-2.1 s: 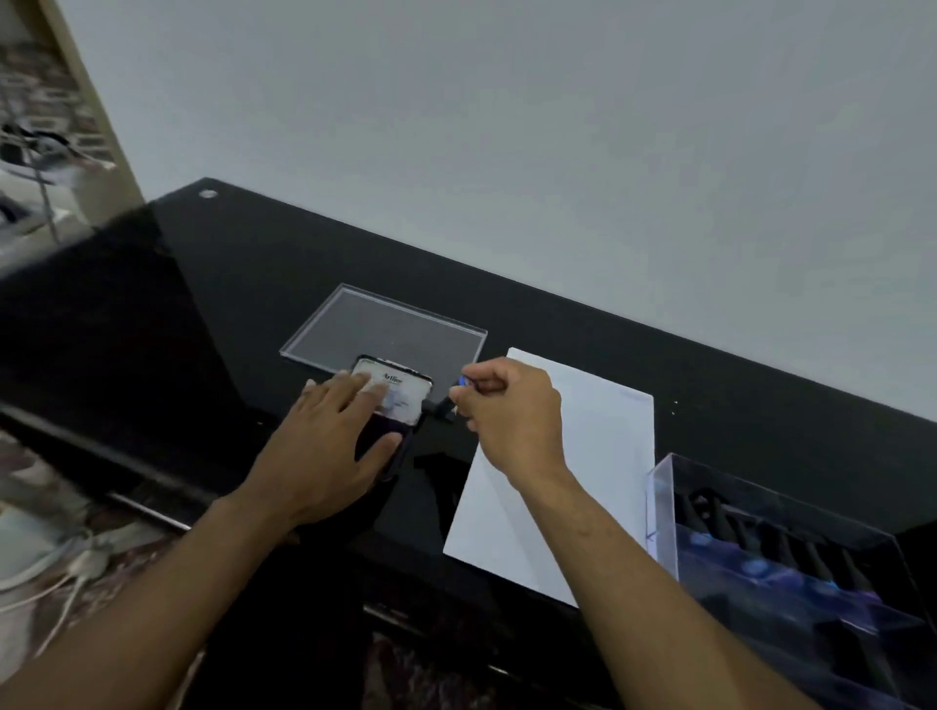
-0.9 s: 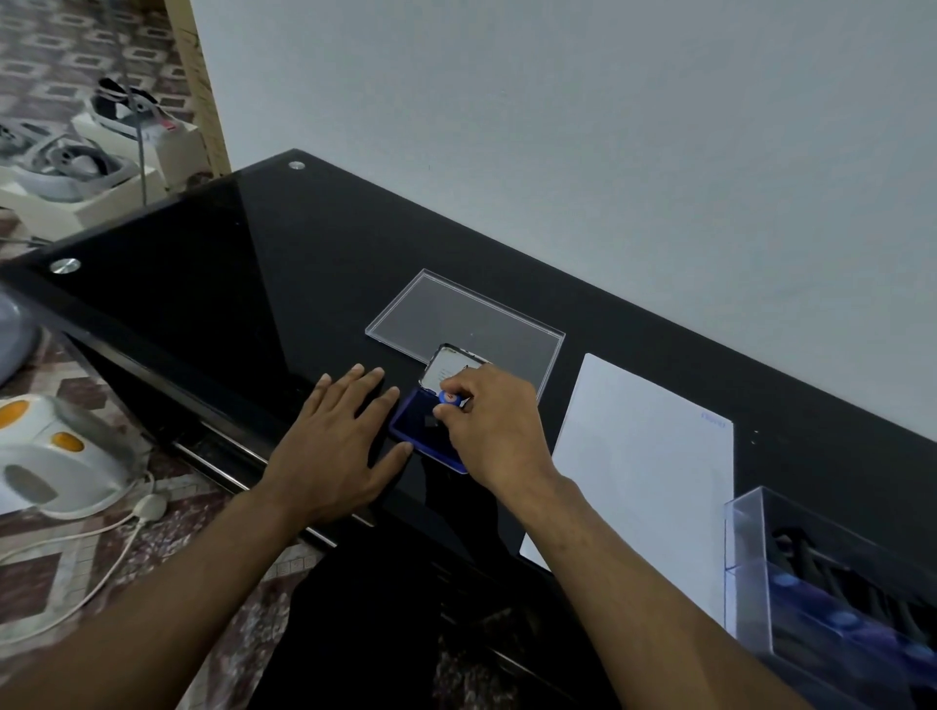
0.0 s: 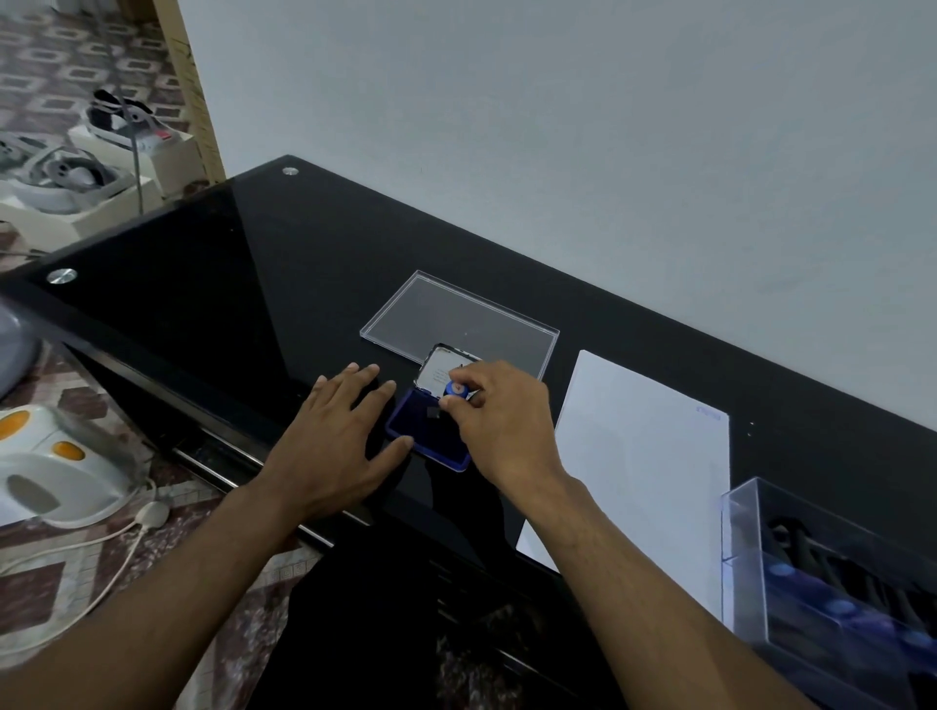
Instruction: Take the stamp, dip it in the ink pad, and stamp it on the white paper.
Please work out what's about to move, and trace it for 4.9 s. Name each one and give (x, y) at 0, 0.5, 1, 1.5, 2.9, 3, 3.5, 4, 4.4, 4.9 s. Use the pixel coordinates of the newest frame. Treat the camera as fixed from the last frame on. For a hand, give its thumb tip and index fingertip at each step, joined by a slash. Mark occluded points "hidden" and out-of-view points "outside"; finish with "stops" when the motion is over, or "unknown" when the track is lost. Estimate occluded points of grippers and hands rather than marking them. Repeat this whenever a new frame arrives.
black rubber stamp with light blue cap: (448, 400) (592, 412) (744, 422) (755, 398) (727, 406) (726, 406) (726, 405) (727, 405) (727, 405) (763, 409)
left hand: (409, 436)/(390, 379) (520, 437)/(502, 375) (673, 441)/(652, 382) (685, 412)/(670, 371) (676, 413)/(669, 389) stops
right hand: (448, 391)/(453, 371) (590, 402)/(593, 388) (752, 410)/(755, 402) (758, 390)/(763, 380) (730, 394)/(734, 386) (729, 397)/(733, 388) (727, 397)/(731, 387) (732, 396)/(734, 384) (730, 394)/(734, 385) (792, 408)/(799, 406)

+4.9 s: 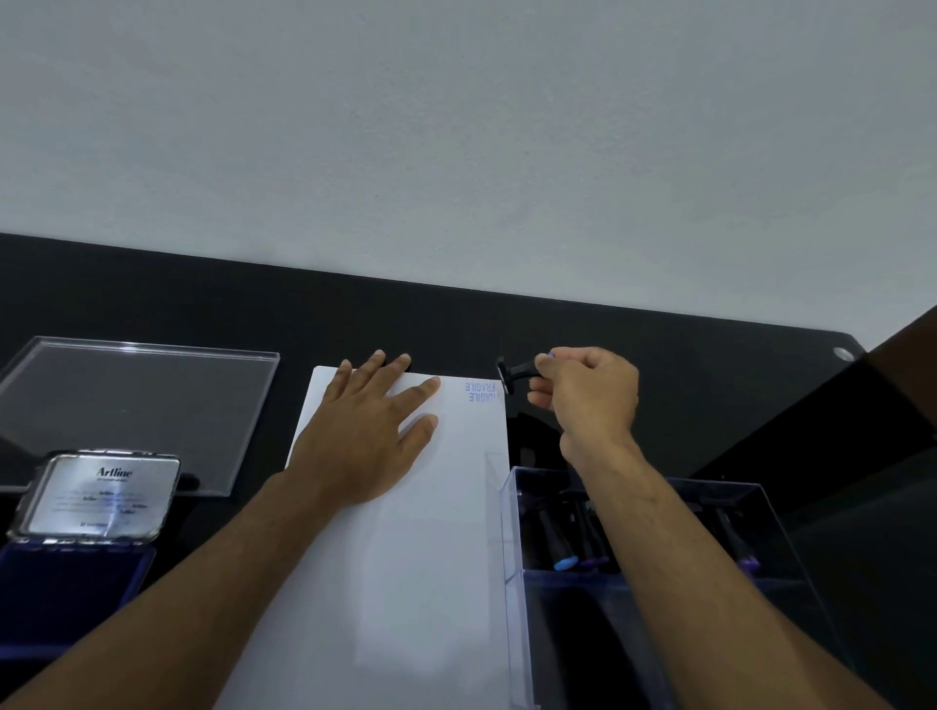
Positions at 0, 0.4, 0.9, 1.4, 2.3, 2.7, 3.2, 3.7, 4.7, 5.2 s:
black rubber stamp with light blue cap: (518, 372) (517, 376) (517, 378) (473, 378) (55, 559) outside outside outside outside (319, 516)
left hand: (428, 416)/(432, 378) (426, 416)/(432, 376) (426, 416)/(430, 379) (395, 410)/(387, 359) outside outside outside outside outside (207, 572)/(195, 459)
right hand: (544, 361)/(550, 357) (546, 368)/(550, 361) (545, 369)/(549, 362) (495, 360)/(501, 349) (53, 542)/(67, 504) outside outside outside outside (324, 507)/(328, 462)

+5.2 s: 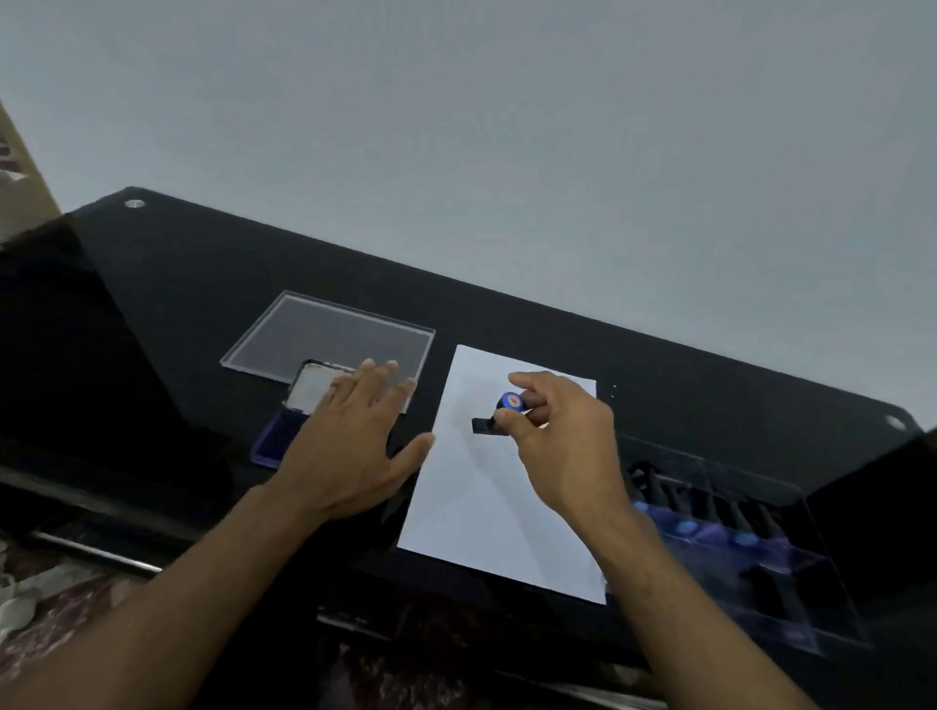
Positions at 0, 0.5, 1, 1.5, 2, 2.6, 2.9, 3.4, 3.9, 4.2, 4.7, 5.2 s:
black rubber stamp with light blue cap: (499, 414) (606, 387) (595, 375) (592, 376) (583, 380) (583, 381) (582, 381) (583, 381) (582, 382) (582, 382) (582, 382) (628, 387)
left hand: (429, 434)/(412, 375) (544, 404)/(533, 366) (545, 393)/(537, 372) stops
right hand: (505, 408)/(508, 383) (612, 381)/(613, 374) (599, 367)/(604, 356) (594, 367)/(596, 359) (585, 370)/(589, 363) (584, 374)/(587, 369) (584, 373)/(586, 367) (584, 374)/(586, 368) (583, 373)/(586, 366) (583, 372)/(586, 366) (584, 372)/(586, 366) (646, 376)/(650, 376)

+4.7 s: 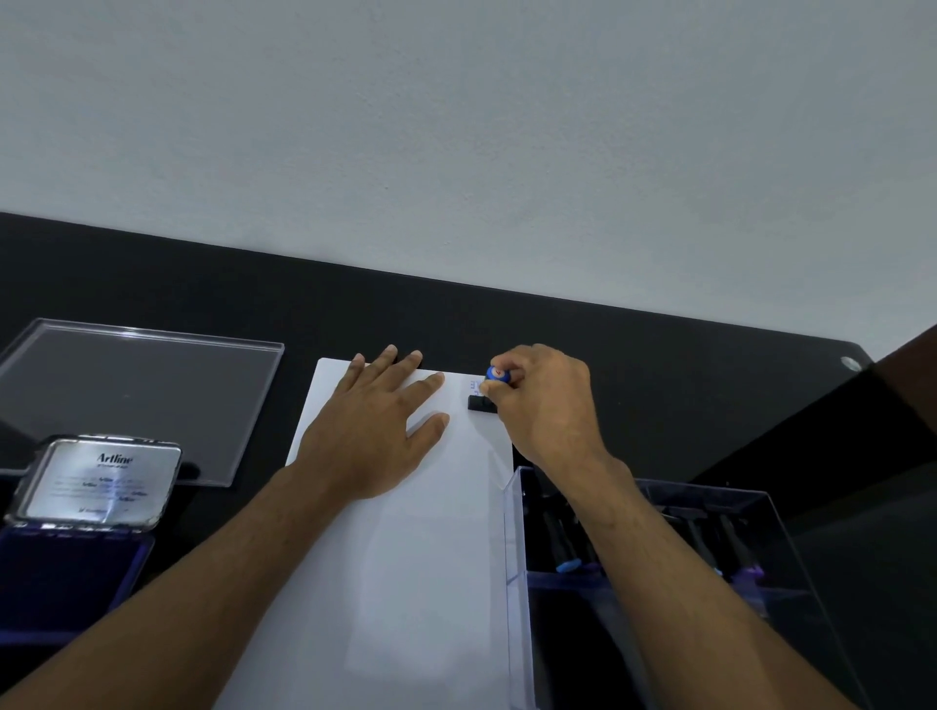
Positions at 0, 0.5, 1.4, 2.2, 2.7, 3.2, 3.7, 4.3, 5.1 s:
black rubber stamp with light blue cap: (489, 389) (546, 391) (601, 492) (623, 629) (637, 662) stops
black rubber stamp with dark blue cap: hidden hidden hidden hidden hidden hidden (758, 688) (633, 608) outside
left hand: (442, 412)/(437, 371) (440, 414)/(436, 374) (544, 510)/(527, 437) (573, 589)/(573, 543) (568, 581)/(576, 548) (567, 580)/(572, 542) (568, 586)/(573, 544) (512, 607)/(492, 502) outside
right hand: (488, 377)/(492, 367) (568, 374)/(573, 373) (649, 475)/(655, 462) (673, 661)/(672, 673) (766, 668)/(750, 673) (748, 686)/outside (792, 671)/(777, 629) (635, 602)/(630, 562) outside

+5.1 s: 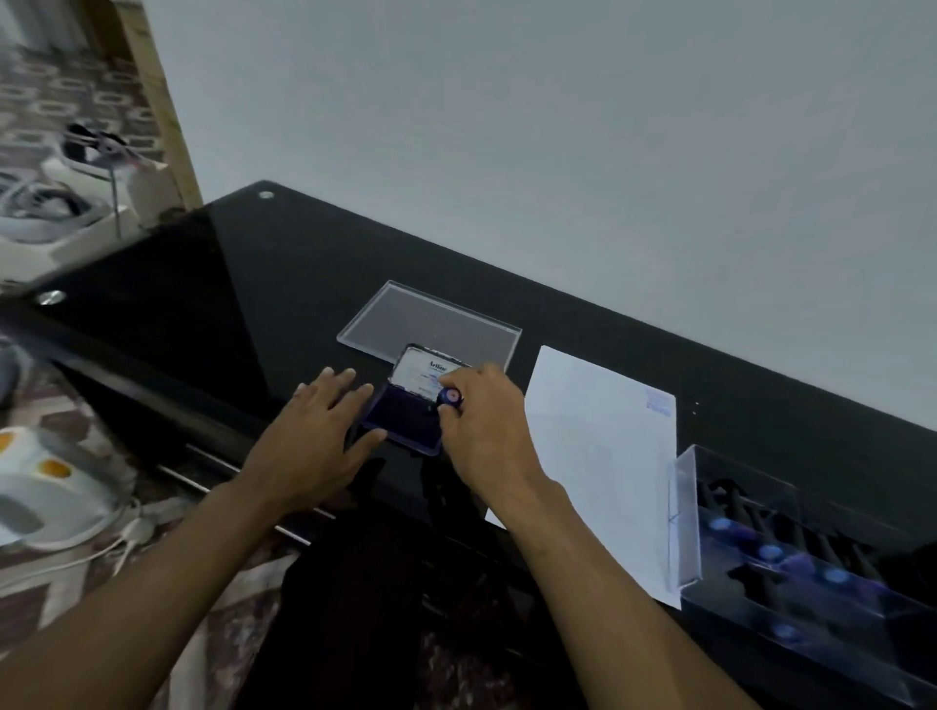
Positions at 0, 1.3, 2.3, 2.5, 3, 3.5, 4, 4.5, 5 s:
black rubber stamp with dark blue cap: (444, 404) (412, 399) (413, 400) (412, 399) (478, 392) (642, 415) (702, 403) (678, 398) (672, 400)
left hand: (381, 431)/(364, 390) (371, 424)/(367, 386) (372, 424)/(368, 388) (371, 421)/(367, 388) (419, 412)/(409, 370) (586, 426)/(577, 380) (639, 421)/(626, 385) (629, 406)/(617, 380) (632, 403)/(619, 377)
right hand: (449, 397)/(438, 393) (410, 396)/(410, 380) (409, 397)/(410, 379) (409, 396)/(410, 376) (485, 390)/(478, 385) (653, 410)/(648, 401) (714, 398)/(707, 382) (687, 390)/(682, 380) (678, 390)/(677, 373)

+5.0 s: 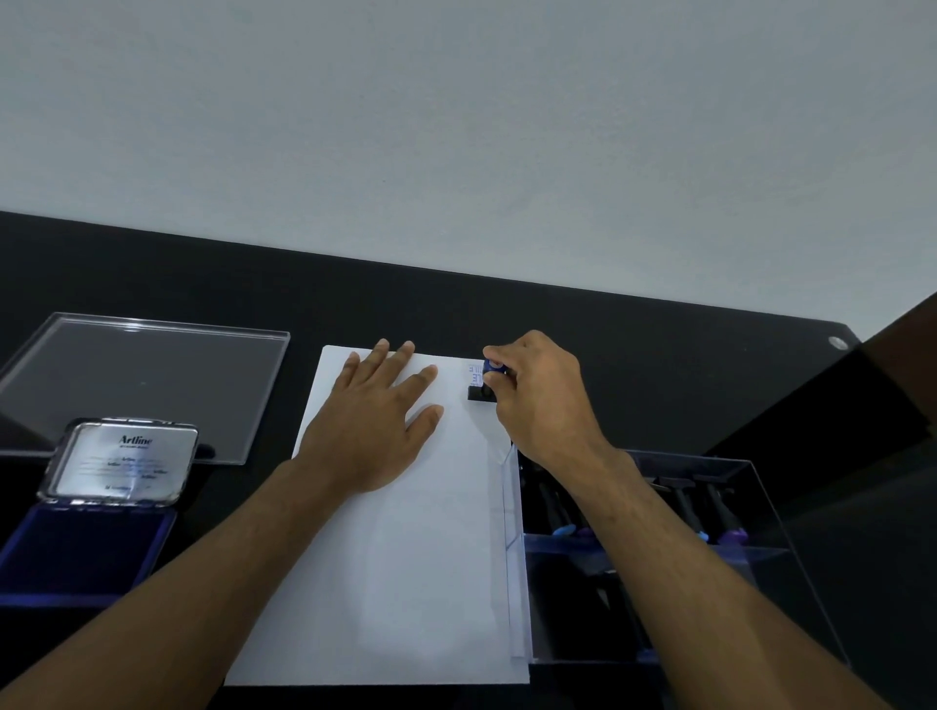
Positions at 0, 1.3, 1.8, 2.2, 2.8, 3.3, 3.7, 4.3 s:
black rubber stamp with dark blue cap: (488, 381) (490, 382) (489, 382) (489, 381) (527, 365) (523, 369) (524, 361) (236, 469)
left hand: (436, 404)/(430, 361) (435, 403)/(431, 361) (435, 404)/(430, 362) (435, 403)/(430, 361) (435, 404)/(431, 363) (434, 404)/(429, 363) (430, 404)/(420, 356) (150, 532)/(145, 456)
right hand: (490, 368)/(488, 342) (492, 371)/(490, 353) (490, 371)/(489, 349) (490, 370)/(490, 347) (553, 356)/(554, 350) (552, 359)/(553, 352) (550, 354)/(554, 342) (255, 456)/(257, 422)

